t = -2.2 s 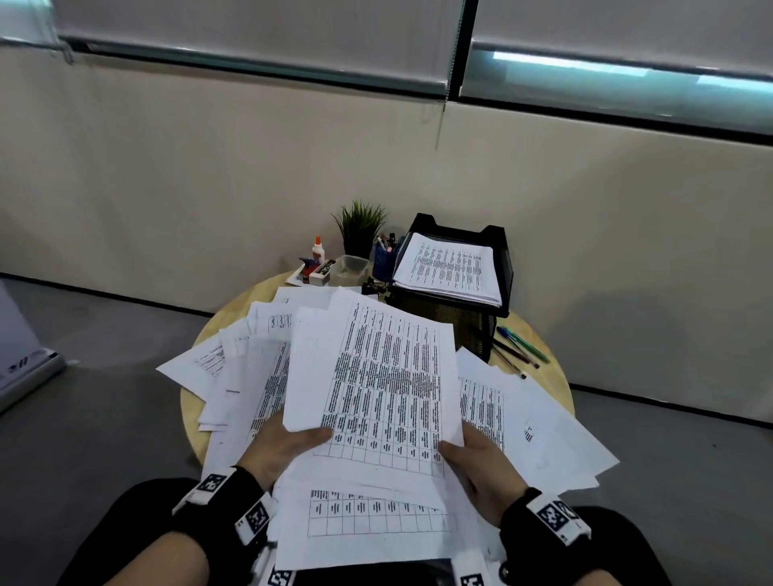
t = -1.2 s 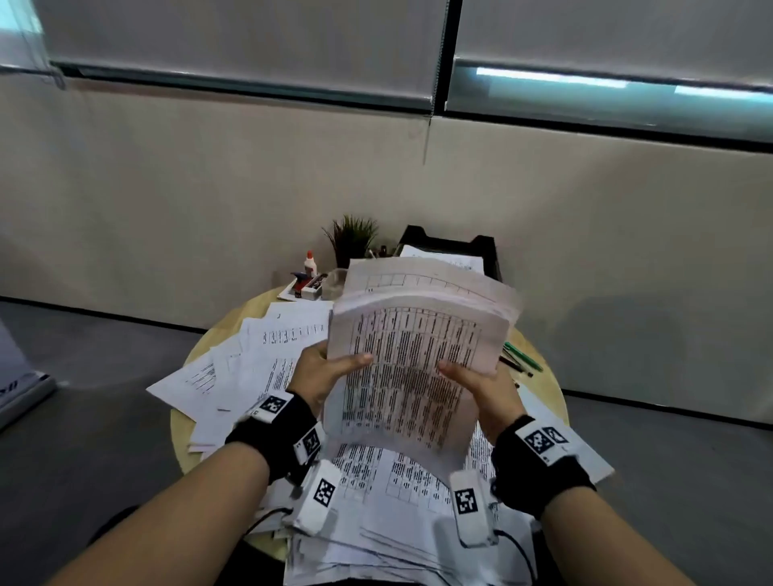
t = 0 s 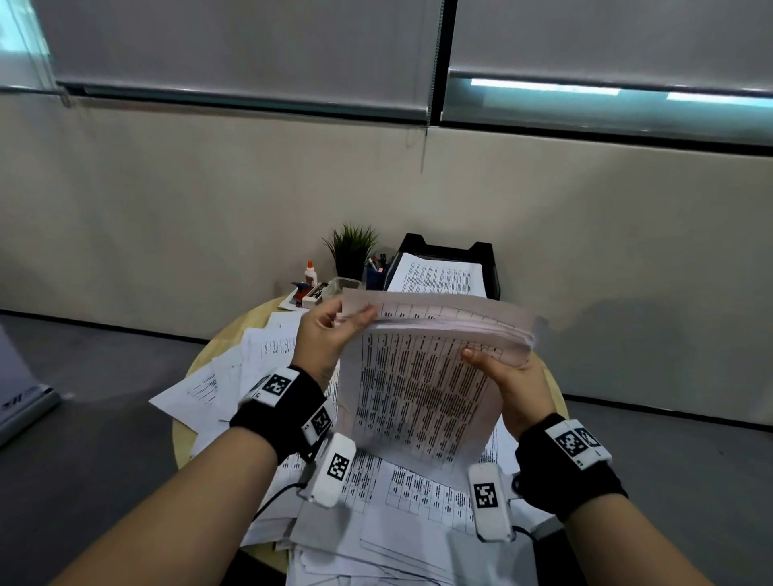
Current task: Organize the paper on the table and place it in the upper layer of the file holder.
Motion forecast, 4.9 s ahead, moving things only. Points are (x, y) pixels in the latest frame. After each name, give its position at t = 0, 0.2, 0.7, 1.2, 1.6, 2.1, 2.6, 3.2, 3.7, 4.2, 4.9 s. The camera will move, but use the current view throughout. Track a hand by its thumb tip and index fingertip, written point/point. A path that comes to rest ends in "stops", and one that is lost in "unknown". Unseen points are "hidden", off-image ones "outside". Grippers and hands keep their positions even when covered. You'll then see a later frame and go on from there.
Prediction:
stack of printed papers: (425, 377) (427, 382) (434, 360) (439, 377) (438, 381) (439, 377) (444, 380) (449, 399) (442, 380) (439, 393) (440, 310)
left hand: (378, 311)/(374, 306) (383, 352)/(371, 337) (380, 347)/(384, 346) (382, 358)/(378, 347) (370, 360)/(379, 366) (407, 369)/(385, 353) (400, 298)/(404, 294) (439, 311)/(414, 336) (389, 366)/(386, 351) (383, 377)/(386, 362) (383, 349)/(388, 328)
right hand: (465, 356)/(466, 336) (466, 351)/(467, 336) (476, 366)/(472, 355) (479, 367)/(496, 352) (479, 365)/(489, 350) (474, 382)/(480, 367) (476, 381)/(479, 367) (485, 371)/(481, 370) (491, 360)/(483, 352) (475, 414)/(471, 407) (480, 339)/(471, 317)

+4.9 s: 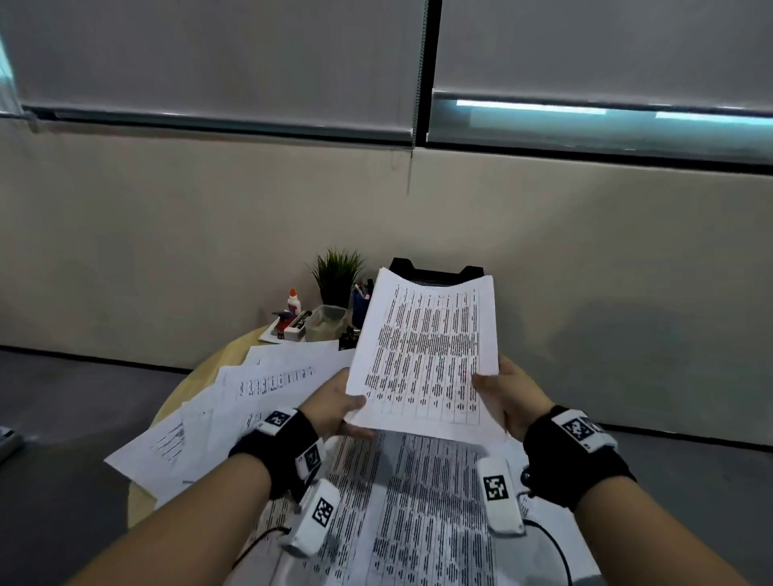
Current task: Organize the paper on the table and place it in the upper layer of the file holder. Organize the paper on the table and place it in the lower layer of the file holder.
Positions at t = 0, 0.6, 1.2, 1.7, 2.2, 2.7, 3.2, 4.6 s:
stack of printed papers: (428, 353) (436, 288) (426, 312) stops
stack of printed papers: (429, 514) (429, 514) (429, 514) (429, 514) (429, 514) (429, 514) (429, 503) (365, 505)
left hand: (366, 399)/(371, 374) (391, 309)/(390, 298) (387, 337)/(374, 336) (354, 437)/(343, 416) (331, 560)/(281, 506) (320, 568)/(285, 526) (343, 554)/(296, 516) (290, 548)/(285, 518)
right hand: (472, 385)/(462, 360) (482, 314)/(476, 309) (464, 341)/(462, 341) (470, 454)/(481, 446) (470, 584)/(507, 562) outside/(511, 563) (517, 550)/(519, 542) (490, 582)/(545, 545)

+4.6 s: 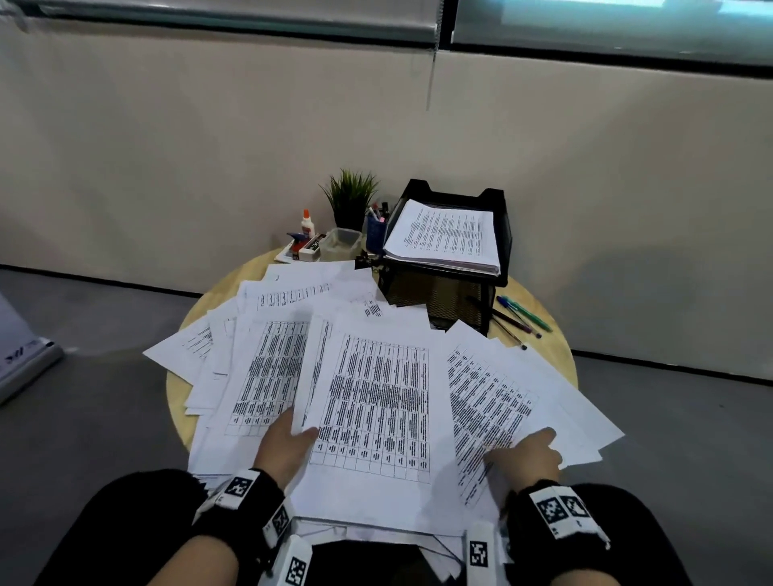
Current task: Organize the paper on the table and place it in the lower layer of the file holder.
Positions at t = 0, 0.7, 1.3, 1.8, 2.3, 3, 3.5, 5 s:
stack of printed papers: (377, 413) (395, 406) (441, 417) (413, 412) (430, 414) (443, 407) (412, 418) (437, 425)
left hand: (314, 428)/(308, 407) (317, 418)/(310, 405) (322, 423)/(308, 408) (352, 438)/(348, 407) (279, 414)/(240, 397) (285, 423)/(291, 411) (343, 440)/(342, 418) (273, 441)/(232, 424)
right hand: (492, 461)/(545, 436) (639, 345)/(636, 340) (511, 415)/(513, 411) (454, 439)/(480, 412) (469, 451)/(460, 420) (481, 440)/(471, 411) (456, 454)/(464, 438) (497, 468)/(477, 444)

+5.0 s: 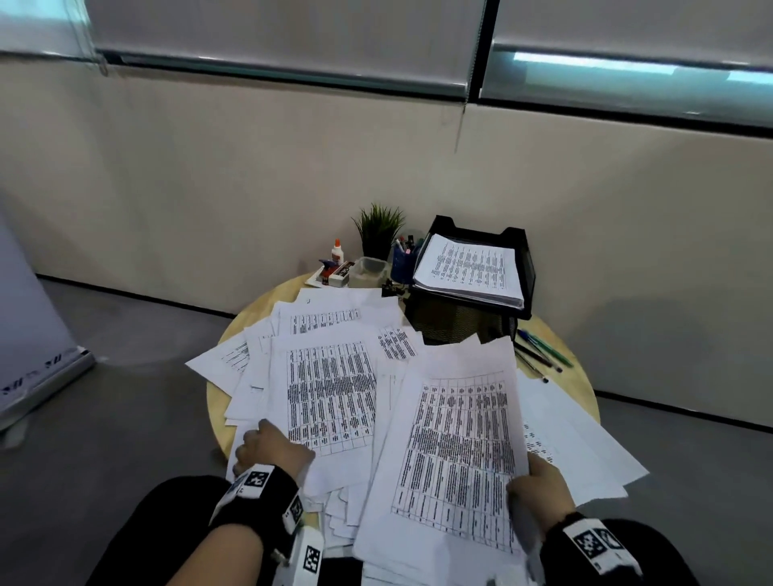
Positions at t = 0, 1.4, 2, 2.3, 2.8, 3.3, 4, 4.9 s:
stack of printed papers: (453, 457) (453, 442) (448, 440) (450, 435) (430, 439) (437, 399) (446, 348) (454, 348)
left hand: (305, 455)/(267, 436) (324, 410)/(314, 412) (315, 400)/(311, 403) (341, 413)/(331, 405) (382, 452)/(384, 430) (385, 433)/(391, 397) (412, 342)/(397, 321) (405, 303)/(398, 292)
right hand: (522, 495)/(502, 470) (507, 470)/(497, 453) (503, 472)/(495, 454) (504, 469)/(497, 449) (481, 467)/(475, 434) (485, 432)/(477, 408) (479, 362)/(490, 348) (508, 315)/(524, 298)

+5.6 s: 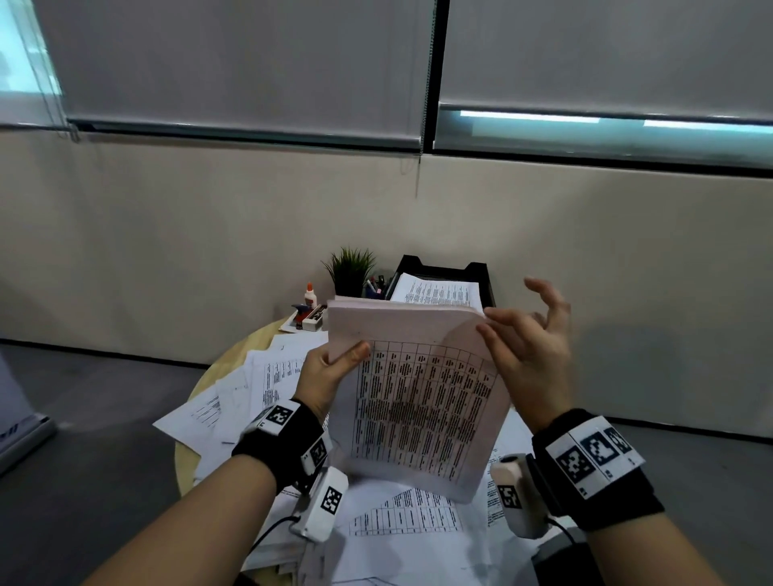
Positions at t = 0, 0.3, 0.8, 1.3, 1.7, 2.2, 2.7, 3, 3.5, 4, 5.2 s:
stack of printed papers: (415, 396) (419, 392) (423, 397) (428, 386) (420, 439) (422, 432) (425, 382) (430, 367) stops
bunch of printed sheets: hidden hidden hidden hidden (332, 405) (332, 405) (332, 405) (332, 405) (332, 405) (332, 405) (354, 420)
left hand: (373, 348)/(371, 343) (375, 360)/(372, 355) (379, 397)/(372, 384) (394, 427)/(377, 426) (389, 461)/(385, 446) (357, 487)/(384, 457) (382, 408)/(382, 400) (387, 380)/(379, 369) (386, 381)/(382, 370) (391, 471)/(377, 442) (369, 514)/(347, 462)
right hand: (483, 329)/(487, 314) (463, 365)/(474, 345) (450, 402)/(455, 385) (443, 445)/(444, 441) (453, 492)/(455, 480) (448, 464)/(467, 460) (469, 432)/(479, 422) (470, 390)/(474, 397) (468, 393)/(472, 399) (471, 445)/(471, 446) (460, 496)/(467, 471)

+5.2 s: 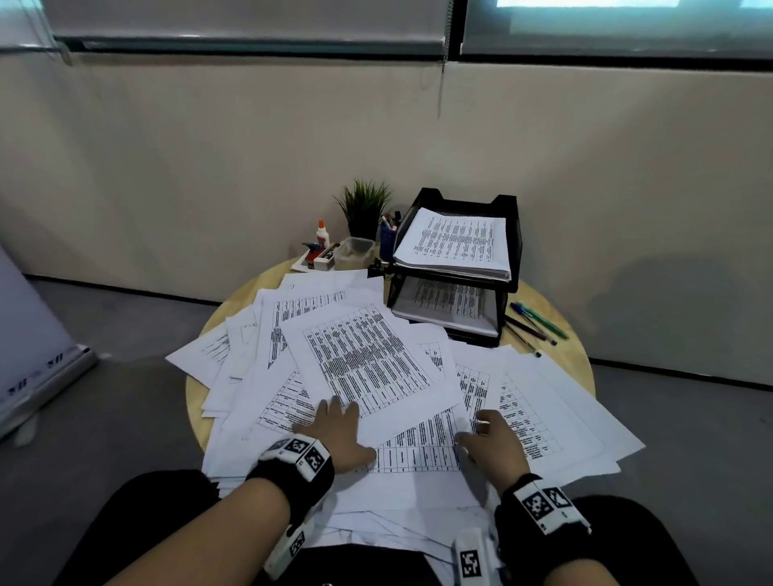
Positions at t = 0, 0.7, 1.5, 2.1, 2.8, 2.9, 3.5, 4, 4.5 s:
bunch of printed sheets: (362, 360) (376, 364) (419, 418) (456, 422) (455, 416) (463, 412) (456, 425) (452, 442) (455, 432)
printed paper sheet: (284, 405) (284, 405) (302, 395) (335, 402) (336, 391) (334, 375) (350, 410) (361, 422) (361, 422)
left hand: (372, 452)/(352, 401) (353, 424)/(371, 408) (315, 433)/(300, 405) (306, 423)/(278, 397) (268, 414)/(274, 413) (261, 405)/(264, 407) (311, 420)/(305, 430) (324, 403)/(304, 380) (315, 445)/(312, 451)
right hand: (466, 440)/(476, 416) (469, 413)/(478, 415) (463, 438)/(472, 419) (520, 448)/(522, 442) (504, 455)/(506, 452) (508, 453)/(513, 450) (501, 461)/(505, 453) (510, 484)/(527, 466) (512, 474)/(526, 459)

